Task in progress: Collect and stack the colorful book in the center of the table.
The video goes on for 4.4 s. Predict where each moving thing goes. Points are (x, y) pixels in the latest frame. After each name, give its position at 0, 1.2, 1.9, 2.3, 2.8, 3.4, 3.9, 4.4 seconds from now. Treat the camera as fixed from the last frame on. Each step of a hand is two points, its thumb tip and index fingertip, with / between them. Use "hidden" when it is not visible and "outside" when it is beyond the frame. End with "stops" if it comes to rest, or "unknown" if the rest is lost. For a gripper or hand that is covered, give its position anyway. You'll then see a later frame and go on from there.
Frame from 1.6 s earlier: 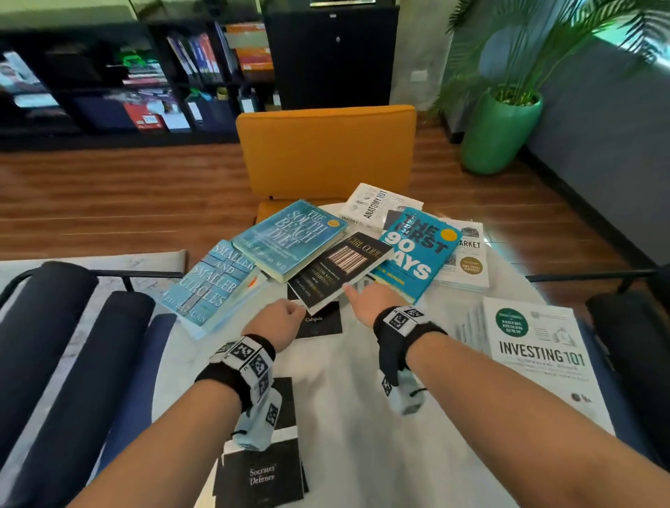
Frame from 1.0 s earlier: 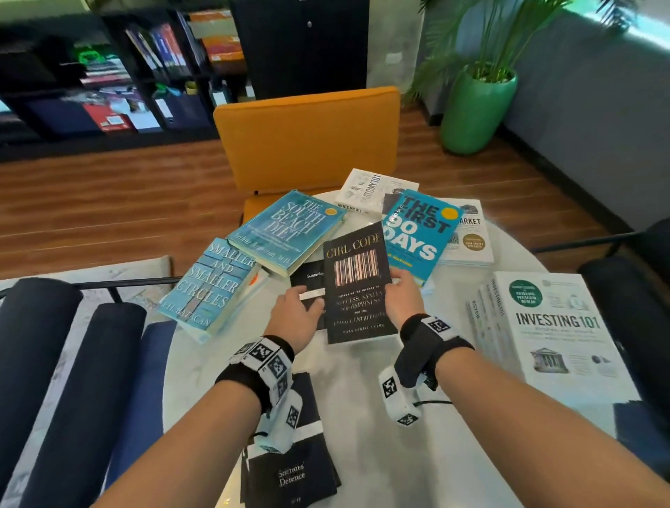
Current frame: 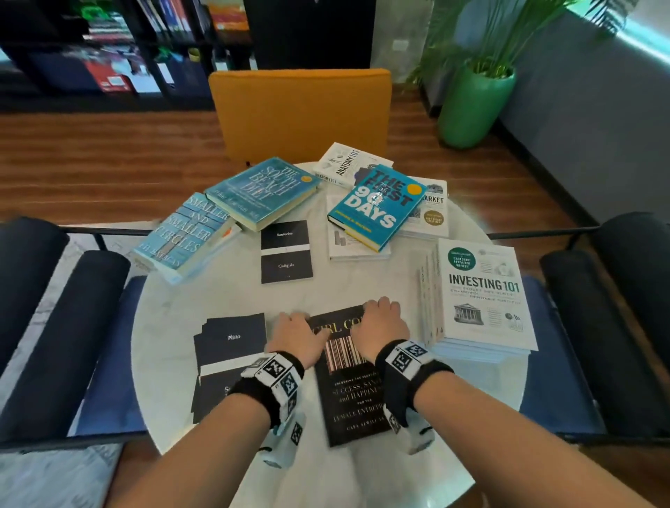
black Suetonius Caligula booklet: (286, 250) (296, 258) (246, 373) (239, 384) (230, 403) stops
teal South Beach Diet book: (263, 192) (263, 192) (263, 192) (263, 192) (263, 192) (264, 189) (273, 196) (287, 248)
left hand: (329, 329)/(307, 316) (283, 260)/(265, 251) (232, 384)/(196, 373) (229, 378)/(198, 386) (201, 322)/(162, 322) (233, 194)/(209, 187) (252, 206)/(224, 190) (275, 277)/(238, 259)
right hand: (358, 320)/(366, 306) (304, 255)/(318, 260) (251, 369)/(259, 338) (241, 381)/(247, 355) (248, 317)/(261, 323) (271, 207)/(284, 228) (277, 220)/(289, 202) (312, 264)/(312, 244)

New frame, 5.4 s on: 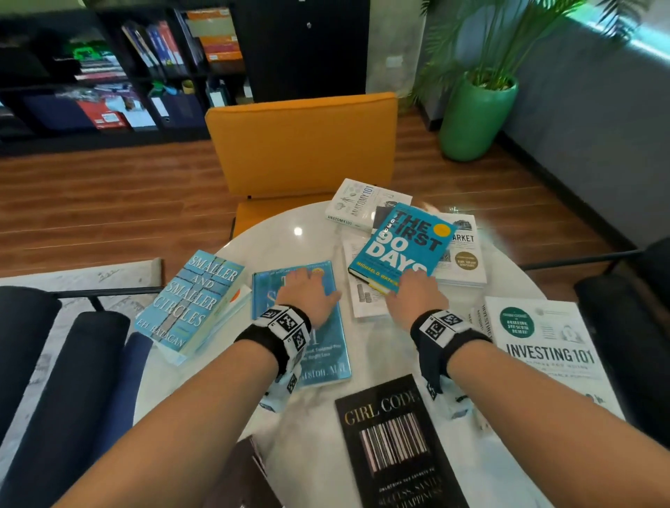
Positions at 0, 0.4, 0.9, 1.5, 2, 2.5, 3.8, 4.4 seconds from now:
black Girl Code book: (400, 457) (400, 457) (400, 457) (400, 457) (400, 457) (400, 457) (402, 471) (353, 379)
teal South Beach Diet book: (304, 325) (321, 301) stops
blue The First 90 Days book: (403, 248) (404, 250) (373, 264) (292, 318) (291, 321) (290, 325) (288, 387) (288, 387)
left hand: (337, 288)/(316, 272) (383, 266)/(361, 264) (356, 294)/(342, 277) (282, 357)/(265, 344) (269, 397)/(258, 330) (261, 384)/(257, 343) (393, 460)/(341, 443) (327, 372)/(301, 342)
right hand: (392, 287)/(403, 277) (404, 279)/(432, 264) (392, 295)/(393, 283) (310, 349)/(320, 331) (313, 383)/(311, 331) (322, 375)/(311, 336) (411, 461)/(433, 432) (367, 400)/(388, 361)

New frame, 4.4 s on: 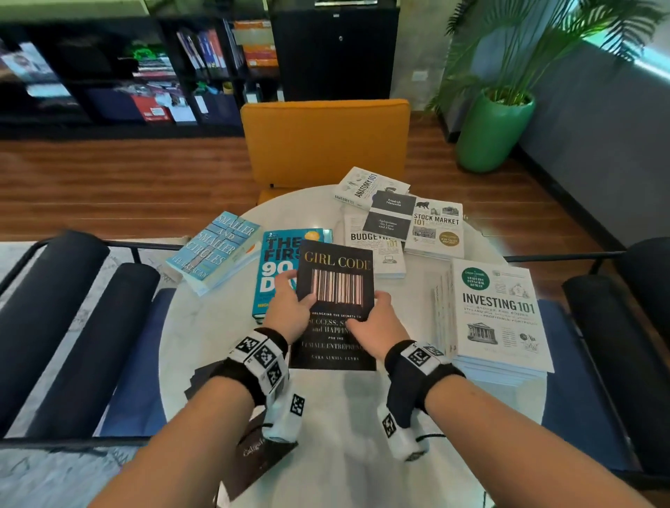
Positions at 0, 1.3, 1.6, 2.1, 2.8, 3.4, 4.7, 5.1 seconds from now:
black Girl Code book: (335, 305) (291, 266) (290, 268) (289, 268) (289, 260) (289, 260) hidden hidden
light blue Smaller and Smaller Circles book: (214, 246) (214, 246) (214, 246) (214, 246) (218, 244) (215, 247) (285, 260) (286, 262)
left hand: (315, 296)/(298, 273) (280, 307)/(269, 273) (267, 317)/(263, 274) (270, 316)/(264, 273) (199, 258)/(178, 259) (193, 251)/(182, 262) (276, 291)/(266, 268) (264, 313)/(261, 267)
right hand: (344, 318)/(365, 296) (294, 305)/(307, 271) (298, 309)/(303, 272) (293, 309)/(304, 274) (217, 259)/(225, 268) (211, 270)/(234, 254) (298, 287)/(312, 254) (302, 309)/(302, 265)

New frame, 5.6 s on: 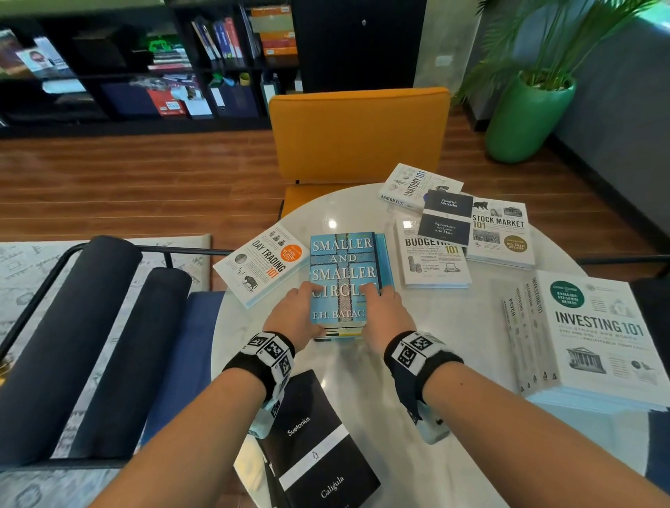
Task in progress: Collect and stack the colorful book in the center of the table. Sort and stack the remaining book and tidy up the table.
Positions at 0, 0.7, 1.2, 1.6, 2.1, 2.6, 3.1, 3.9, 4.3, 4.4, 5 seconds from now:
black Suetonius Caligula booklet: (313, 455) (313, 455) (318, 440) (376, 421) (394, 418) (394, 418) (394, 418) (394, 418) (394, 418) (394, 418) hidden
stack of small black booklets: (308, 459) (308, 459) (310, 438) (367, 418) (383, 412) stops
black Nietzsche Aphorisms booklet: (446, 217) (446, 217) (446, 217) (446, 217) (446, 217) (446, 217) hidden hidden hidden hidden (413, 427)
left hand: (322, 330)/(318, 289) (315, 335)/(297, 307) (313, 422)/(266, 433) (389, 404)/(332, 403) (353, 388)/(348, 416) unknown
right hand: (370, 324)/(364, 289) (363, 323)/(365, 296) (324, 429)/(329, 408) (391, 400)/(396, 389) (454, 324)/(455, 336) unknown

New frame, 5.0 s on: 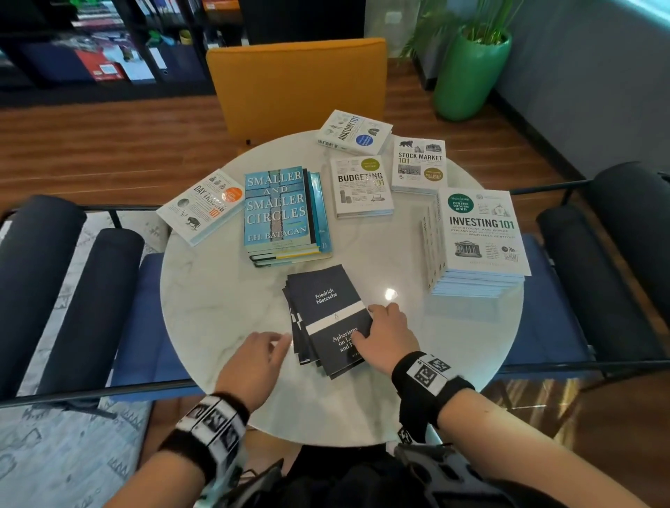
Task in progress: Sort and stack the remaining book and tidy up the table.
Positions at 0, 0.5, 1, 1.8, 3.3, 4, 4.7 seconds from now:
stack of small black booklets: (325, 323) (323, 324) (339, 308) (338, 276) (279, 202) (270, 204) (268, 202)
black Nietzsche Aphorisms booklet: (335, 317) (330, 318) (348, 314) (337, 294) (266, 186) (254, 179) (255, 181)
left hand: (289, 334)/(285, 347) (338, 315)/(300, 321) (346, 321)/(318, 292) (331, 296)/(306, 239) (269, 215)/(251, 198) (257, 203)/(258, 204) (263, 249)/(259, 225)
right hand: (354, 328)/(367, 310) (331, 330)/(333, 320) (353, 314)/(367, 289) (342, 280)/(360, 236) (292, 194)/(290, 192) (276, 187)/(283, 207) (290, 241)/(288, 225)

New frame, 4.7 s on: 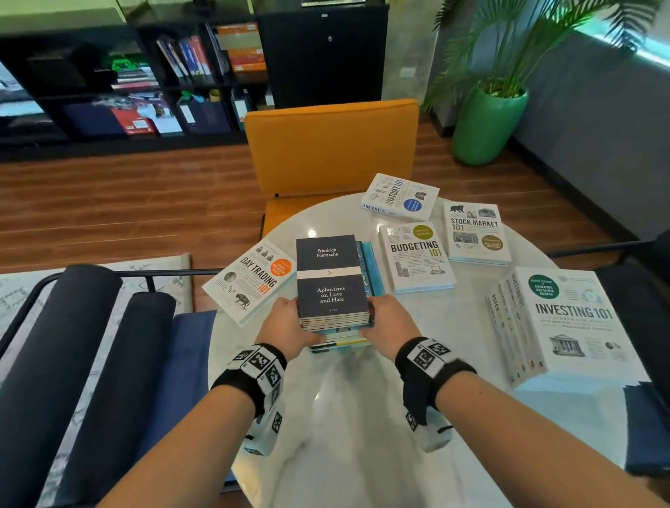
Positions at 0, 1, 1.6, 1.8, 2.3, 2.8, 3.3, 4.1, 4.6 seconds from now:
white Day Trading 101 book: (250, 280) (250, 280) (251, 275) (257, 279) (257, 288) (224, 243) (384, 237) (552, 308) (557, 315)
left hand: (330, 341)/(320, 310) (323, 338)/(310, 320) (235, 304)/(236, 307) (226, 300)/(215, 291) (237, 287)/(217, 289) (184, 241)/(190, 264) (363, 240)/(362, 237) (563, 316)/(539, 309) (559, 376)/(549, 314)
right hand: (357, 330)/(353, 310) (364, 327)/(366, 320) (257, 365)/(260, 366) (242, 323)/(257, 317) (257, 309)/(264, 297) (230, 259)/(237, 248) (419, 251)/(414, 238) (610, 326)/(603, 319) (626, 374)/(616, 322)

